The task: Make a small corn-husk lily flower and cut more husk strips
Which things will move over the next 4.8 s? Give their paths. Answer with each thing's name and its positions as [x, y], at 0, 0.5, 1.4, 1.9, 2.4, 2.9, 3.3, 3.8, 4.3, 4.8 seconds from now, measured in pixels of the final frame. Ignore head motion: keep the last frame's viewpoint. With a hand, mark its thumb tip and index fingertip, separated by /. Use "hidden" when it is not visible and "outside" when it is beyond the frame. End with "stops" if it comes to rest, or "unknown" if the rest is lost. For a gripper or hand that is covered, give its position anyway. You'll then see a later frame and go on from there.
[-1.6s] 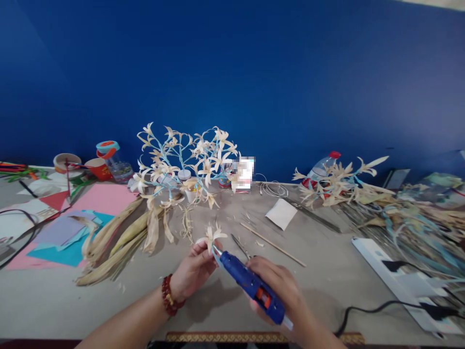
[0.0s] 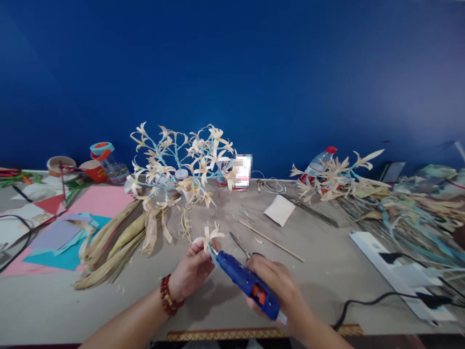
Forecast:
blue hot glue gun: [247, 283] [249, 282] [250, 281] [252, 281] [270, 262] [288, 232] [294, 232] stops
right hand: [246, 290]/[247, 280] [246, 288]/[248, 279] [248, 288]/[249, 279] [249, 288]/[249, 277] [272, 269]/[268, 252] [292, 240]/[289, 230] [277, 243]/[273, 233] [213, 256]/[213, 249] stops

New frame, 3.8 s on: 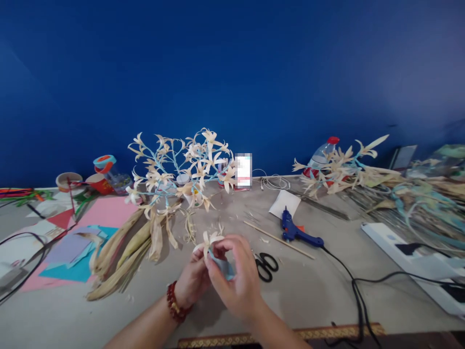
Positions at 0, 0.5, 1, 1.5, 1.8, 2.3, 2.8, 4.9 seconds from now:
right hand: [215, 260]/[215, 254] [216, 261]/[215, 255] [216, 261]/[214, 256] [218, 259]/[213, 254] [218, 259]/[213, 255] [218, 258]/[213, 256] [219, 255]/[215, 255] [220, 248]/[221, 251]

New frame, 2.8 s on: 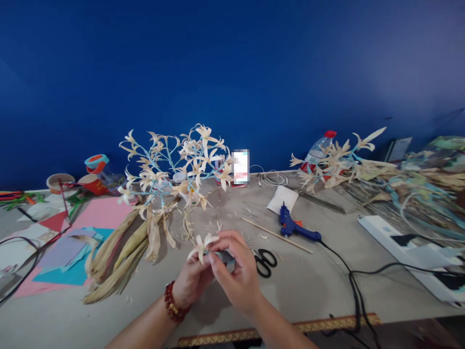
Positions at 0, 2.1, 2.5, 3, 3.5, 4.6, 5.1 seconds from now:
small corn-husk lily with light blue stem strip: [202, 246] [214, 241] [214, 238] [214, 239] [214, 241] [215, 239] [212, 243]
left hand: [211, 257]/[212, 250] [216, 255]/[214, 255] [216, 251]/[215, 250] [217, 252]/[217, 253] [217, 254]/[220, 253] [214, 251]/[216, 251] [214, 247]/[212, 244]
right hand: [216, 255]/[212, 255] [217, 247]/[218, 250] [220, 248]/[222, 252] [220, 246]/[222, 251] [217, 248]/[218, 251] [219, 244]/[221, 249] [220, 249]/[220, 252]

